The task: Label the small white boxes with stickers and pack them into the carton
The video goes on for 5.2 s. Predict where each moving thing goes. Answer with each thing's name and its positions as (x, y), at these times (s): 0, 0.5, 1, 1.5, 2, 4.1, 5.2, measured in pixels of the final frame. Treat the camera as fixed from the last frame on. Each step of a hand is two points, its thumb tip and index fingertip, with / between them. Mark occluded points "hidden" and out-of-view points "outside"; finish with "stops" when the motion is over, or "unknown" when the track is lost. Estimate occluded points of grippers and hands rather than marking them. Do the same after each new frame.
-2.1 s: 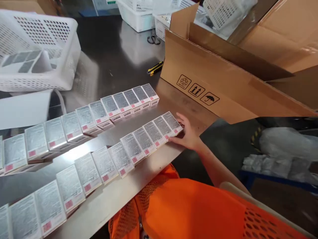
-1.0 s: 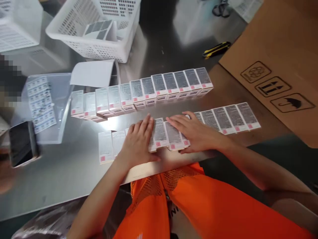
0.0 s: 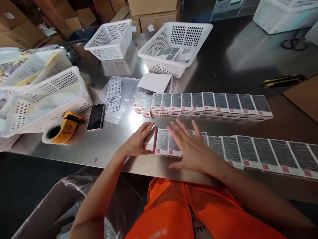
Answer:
small white box: (151, 139) (139, 138) (145, 140) (144, 140) (154, 142) (135, 140) (135, 140)
small white box: (162, 142) (151, 139) (145, 141) stops
small white box: (174, 145) (170, 143) (167, 140) (166, 141) (176, 143) (156, 142) (156, 142)
small white box: hidden hidden hidden (177, 144) hidden (167, 143) (167, 143)
left hand: (153, 153)/(152, 122) (145, 155)/(137, 122) (151, 158)/(143, 126) (132, 125)/(139, 111) (163, 157)/(162, 126) (90, 125)/(92, 120) (100, 110)/(95, 113)
right hand: (170, 165)/(168, 128) (155, 158)/(147, 120) (162, 158)/(162, 121) (177, 158)/(174, 129) (178, 161)/(176, 126) unknown

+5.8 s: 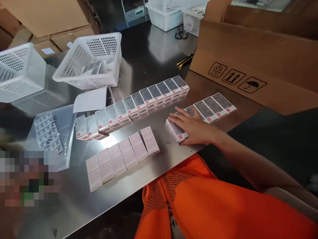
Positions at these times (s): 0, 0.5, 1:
small white box: (176, 130) (165, 135) (156, 138)
right hand: (180, 142)/(168, 118) (167, 147)/(154, 121) (169, 151)/(155, 116)

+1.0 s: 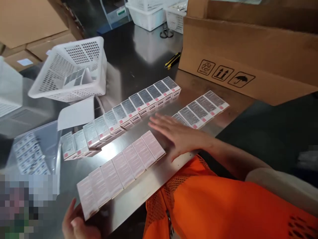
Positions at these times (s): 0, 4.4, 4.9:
small white box: (88, 197) (103, 187) (103, 187)
small white box: (217, 101) hidden (199, 111)
right hand: (169, 158)/(151, 123) (208, 126)/(186, 98) (209, 124)/(187, 98)

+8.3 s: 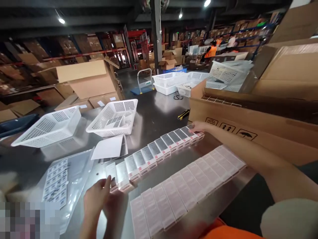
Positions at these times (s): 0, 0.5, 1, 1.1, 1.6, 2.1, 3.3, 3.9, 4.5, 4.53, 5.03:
small white box: (111, 176) (126, 175) (119, 178) (118, 179) (120, 178) (123, 180) (116, 177) (115, 177) (121, 177) (121, 177) (126, 178)
small white box: (122, 175) (122, 175) (133, 176) (131, 176) (132, 169) (133, 174) (127, 175) (127, 174) (129, 174) (129, 174) (125, 178)
small white box: (132, 167) (132, 167) (135, 174) (132, 176) (134, 172) (129, 171) (135, 172) stops
small white box: (141, 161) (141, 161) hidden hidden hidden hidden (144, 162) (146, 161) (145, 166) (145, 166) (144, 169)
small white box: (156, 151) (156, 151) hidden hidden hidden hidden hidden hidden hidden hidden (168, 150)
small white box: (195, 130) (207, 130) stops
left hand: (111, 177)/(109, 185) (126, 170)/(121, 162) unknown
right hand: (187, 132)/(193, 131) (187, 123)/(196, 119) (150, 182)/(132, 163) (147, 185)/(131, 164) (152, 179)/(132, 153) (148, 176)/(129, 148) (151, 178)/(135, 148) (164, 164)/(151, 146) (152, 180)/(142, 157) (152, 180)/(142, 158) (179, 160)/(161, 140)

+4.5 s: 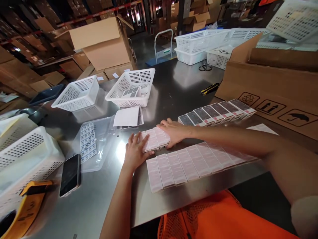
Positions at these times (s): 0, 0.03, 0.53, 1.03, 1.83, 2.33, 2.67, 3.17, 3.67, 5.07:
small white box: hidden hidden (188, 125) (179, 130) stops
small white box: (242, 106) (242, 106) (242, 106) (242, 106) hidden hidden hidden hidden hidden (224, 113)
left hand: (152, 151)/(147, 135) (152, 150)/(148, 135) (153, 151)/(148, 136) (115, 141)/(126, 136) (117, 138)/(128, 140) (118, 138)/(128, 139) (117, 139)/(128, 140) (118, 138)/(127, 140) (119, 139)/(127, 139) (130, 137)/(125, 134)
right hand: (168, 148)/(159, 128) (168, 149)/(159, 129) (199, 135)/(180, 114) (190, 137)/(171, 111) (210, 129)/(192, 113) (218, 125)/(200, 110) (231, 122)/(206, 104) (238, 118)/(215, 106) (235, 119)/(211, 105) (228, 128)/(212, 99)

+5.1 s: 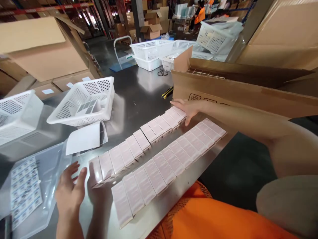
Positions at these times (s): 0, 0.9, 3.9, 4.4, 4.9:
small white box: (180, 113) hidden (186, 111) hidden hidden
left hand: (86, 164)/(82, 160) (156, 147)/(144, 125) (50, 194)/(47, 201) (38, 205)/(46, 204) (54, 198)/(57, 203)
right hand: (185, 125)/(170, 101) (177, 133)/(164, 114) unknown

